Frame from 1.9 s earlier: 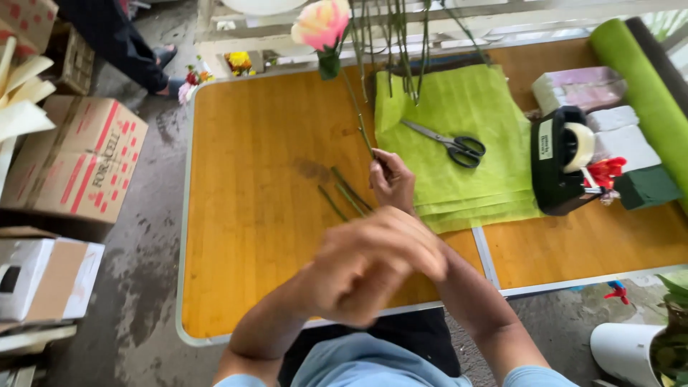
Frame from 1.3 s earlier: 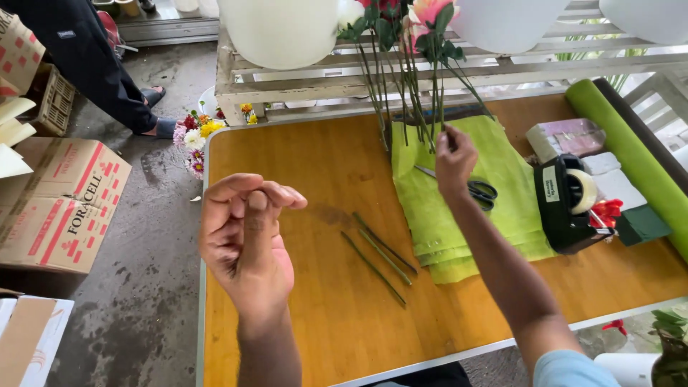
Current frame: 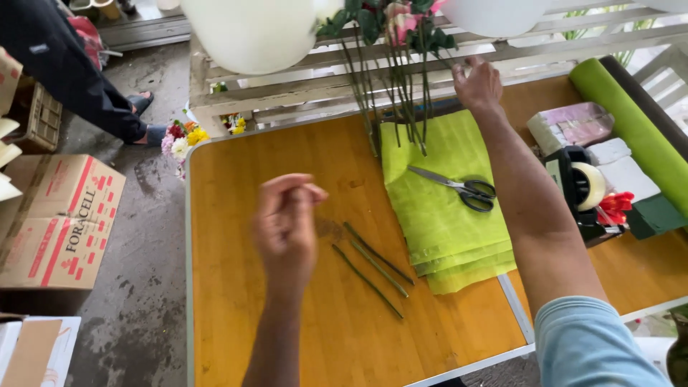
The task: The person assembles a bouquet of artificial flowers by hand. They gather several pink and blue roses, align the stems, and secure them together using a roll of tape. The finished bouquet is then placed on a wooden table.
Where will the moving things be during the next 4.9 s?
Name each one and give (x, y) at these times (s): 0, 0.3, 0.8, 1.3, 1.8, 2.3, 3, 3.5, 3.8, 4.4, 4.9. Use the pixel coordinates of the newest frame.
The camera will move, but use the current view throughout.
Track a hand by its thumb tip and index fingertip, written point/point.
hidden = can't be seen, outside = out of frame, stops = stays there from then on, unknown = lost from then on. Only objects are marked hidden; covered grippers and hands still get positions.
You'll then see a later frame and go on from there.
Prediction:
bunch of pink roses: (436, 41) (443, 37) (460, 31) (485, 7) (493, 17) (489, 51) (330, 173) (329, 185) (323, 190) (319, 195) (320, 195)
left hand: (303, 191)/(307, 182) (439, 125)/(434, 106) (421, 94)/(422, 82) (413, 91)/(417, 54) (417, 102)/(424, 63) (469, 90)/(458, 75) (340, 212)/(342, 207) (334, 220)/(337, 207) (345, 235)/(341, 219) (342, 239)/(340, 223) (345, 238)/(345, 226)
right hand: (454, 66)/(465, 61) (456, 85)/(455, 81) (472, 85)/(469, 88) (508, 65)/(505, 57) (502, 102)/(506, 95) (467, 152)/(472, 146) (346, 235)/(339, 229) (341, 251)/(336, 249) (347, 251)/(342, 252) stops

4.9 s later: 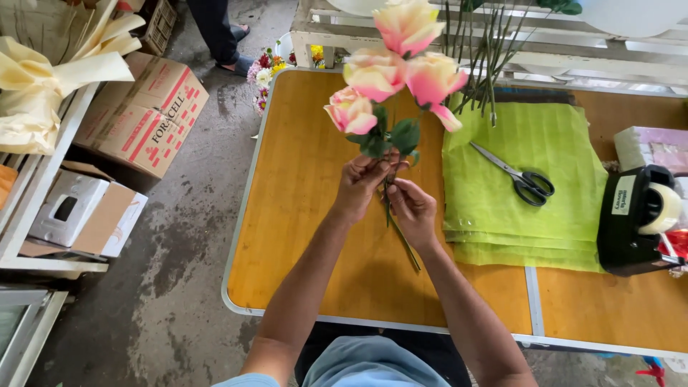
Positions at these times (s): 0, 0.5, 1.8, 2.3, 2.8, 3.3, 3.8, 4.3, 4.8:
left hand: (398, 161)/(401, 150) (386, 159)/(388, 146) (391, 163)/(393, 142) (383, 159)/(384, 141) (388, 159)/(389, 143) (385, 158)/(385, 139) (390, 157)/(392, 143) (386, 159)/(389, 147) (392, 159)/(394, 148)

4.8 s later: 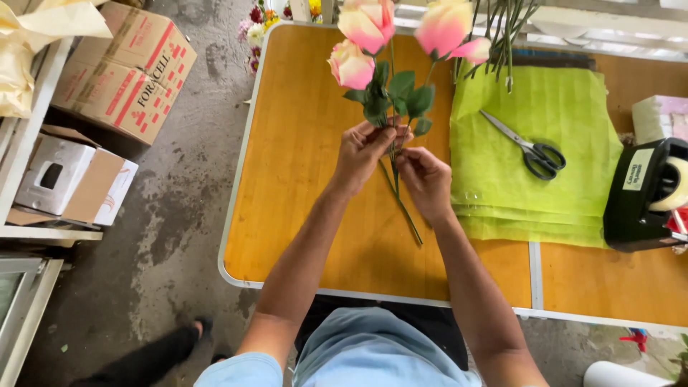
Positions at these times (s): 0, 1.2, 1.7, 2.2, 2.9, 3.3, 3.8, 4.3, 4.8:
bunch of pink roses: (393, 86) (372, 76) (410, 73) (494, 90) (432, 90) (397, 84) (420, 92) (450, 115) (462, 163)
left hand: (399, 129)/(401, 116) (393, 126)/(393, 116) (427, 136)/(429, 126) (468, 179)/(469, 179) (447, 172)/(450, 175) (430, 156)/(433, 155) (437, 169)/(439, 165) (475, 188)/(477, 182) (499, 225)/(501, 220)
right hand: (398, 157)/(397, 157) (396, 157)/(390, 153) (418, 159)/(409, 157) (491, 190)/(482, 188) (447, 183)/(433, 181) (432, 186)/(433, 175) (441, 183)/(437, 178) (482, 208)/(481, 206) (683, 214)/(663, 229)

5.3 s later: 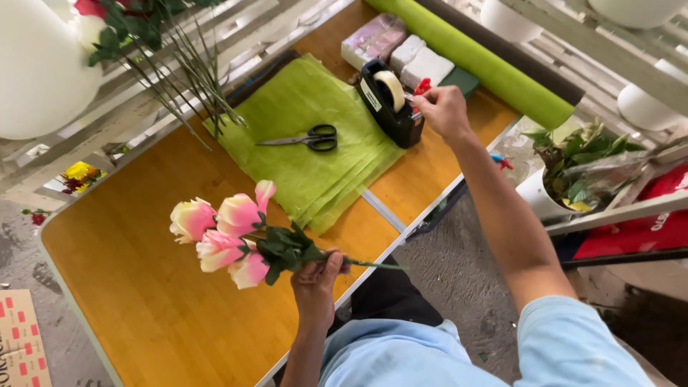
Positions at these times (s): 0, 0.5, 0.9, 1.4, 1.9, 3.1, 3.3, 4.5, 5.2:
bunch of pink roses: (269, 243) (273, 208) (309, 140) (289, 132) (281, 143) (225, 195) (228, 197) (220, 219) (213, 220)
strip of clear tape: (411, 98) (424, 115) (424, 134) (448, 151) (346, 200) (296, 232) (302, 235) (297, 254) (293, 248)
left hand: (337, 255)/(339, 251) (343, 217)/(344, 211) (368, 167)/(369, 163) (357, 147)/(357, 145) (338, 183)/(337, 188) (299, 235)/(294, 222) (302, 237)/(298, 222) (292, 262)/(287, 248) (283, 261)/(278, 248)
right hand: (415, 98)/(419, 111) (434, 119)/(437, 130) (425, 128)/(432, 139) (451, 138)/(453, 151) (352, 213)/(368, 206) (301, 239)/(311, 232) (303, 237)/(310, 238) (314, 242)/(299, 248) (302, 231)/(293, 224)

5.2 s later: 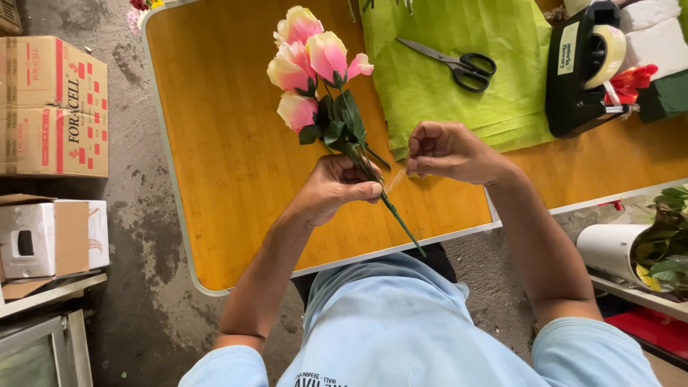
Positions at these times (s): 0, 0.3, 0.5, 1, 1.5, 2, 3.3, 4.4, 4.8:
bunch of pink roses: (333, 108) (316, 101) (299, 98) (288, 105) (269, 111) (272, 111) (271, 127) (302, 108) (296, 98)
strip of clear tape: (396, 181) (395, 183) (389, 172) (385, 155) (374, 138) (372, 143) (370, 155) (346, 179) (336, 174)
left hand: (382, 189)/(380, 172) (392, 176)/(388, 161) (386, 167)/(381, 151) (384, 149)/(375, 138) (365, 133)/(356, 126) (365, 138)/(356, 130) (360, 148)/(353, 142) (343, 162)/(342, 154) (331, 152)/(331, 146)
right hand: (412, 168)/(407, 155) (381, 183)/(386, 171) (376, 184)/(383, 168) (379, 182)/(391, 176) (380, 179)/(408, 152) (374, 151)/(375, 147) (370, 163)/(378, 151) (355, 191)/(347, 190) (346, 193)/(341, 177)

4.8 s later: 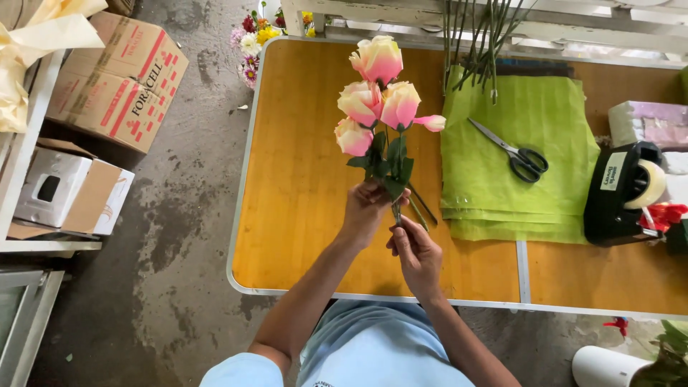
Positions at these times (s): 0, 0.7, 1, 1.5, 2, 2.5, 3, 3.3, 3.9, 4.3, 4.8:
bunch of pink roses: (385, 140) (583, 6) outside (453, 59) (448, 88) (443, 105) (452, 109) (461, 114) (469, 117) (480, 124) (489, 131)
strip of clear tape: (397, 213) (550, 120) (562, 64) (456, 155) hidden hidden hidden hidden hidden hidden hidden
left hand: (399, 193)/(403, 187) (366, 159)/(367, 152) (370, 164)/(371, 156) (456, 123)/(466, 106) (441, 153)/(448, 143) (437, 164)/(447, 153) (439, 184)/(449, 164) (437, 186)/(444, 180) (443, 186)/(443, 187) (446, 193)/(451, 197) (444, 196)/(451, 201)
right hand: (400, 233)/(398, 217) (542, 135)/(547, 124) (555, 84)/(565, 73) (454, 169)/(464, 156) (462, 152)/(454, 143) (445, 153)/(447, 150) (443, 161)/(445, 155) (442, 165)/(450, 159) (445, 168)/(451, 161) (450, 173)/(461, 166) (451, 181)/(457, 179)

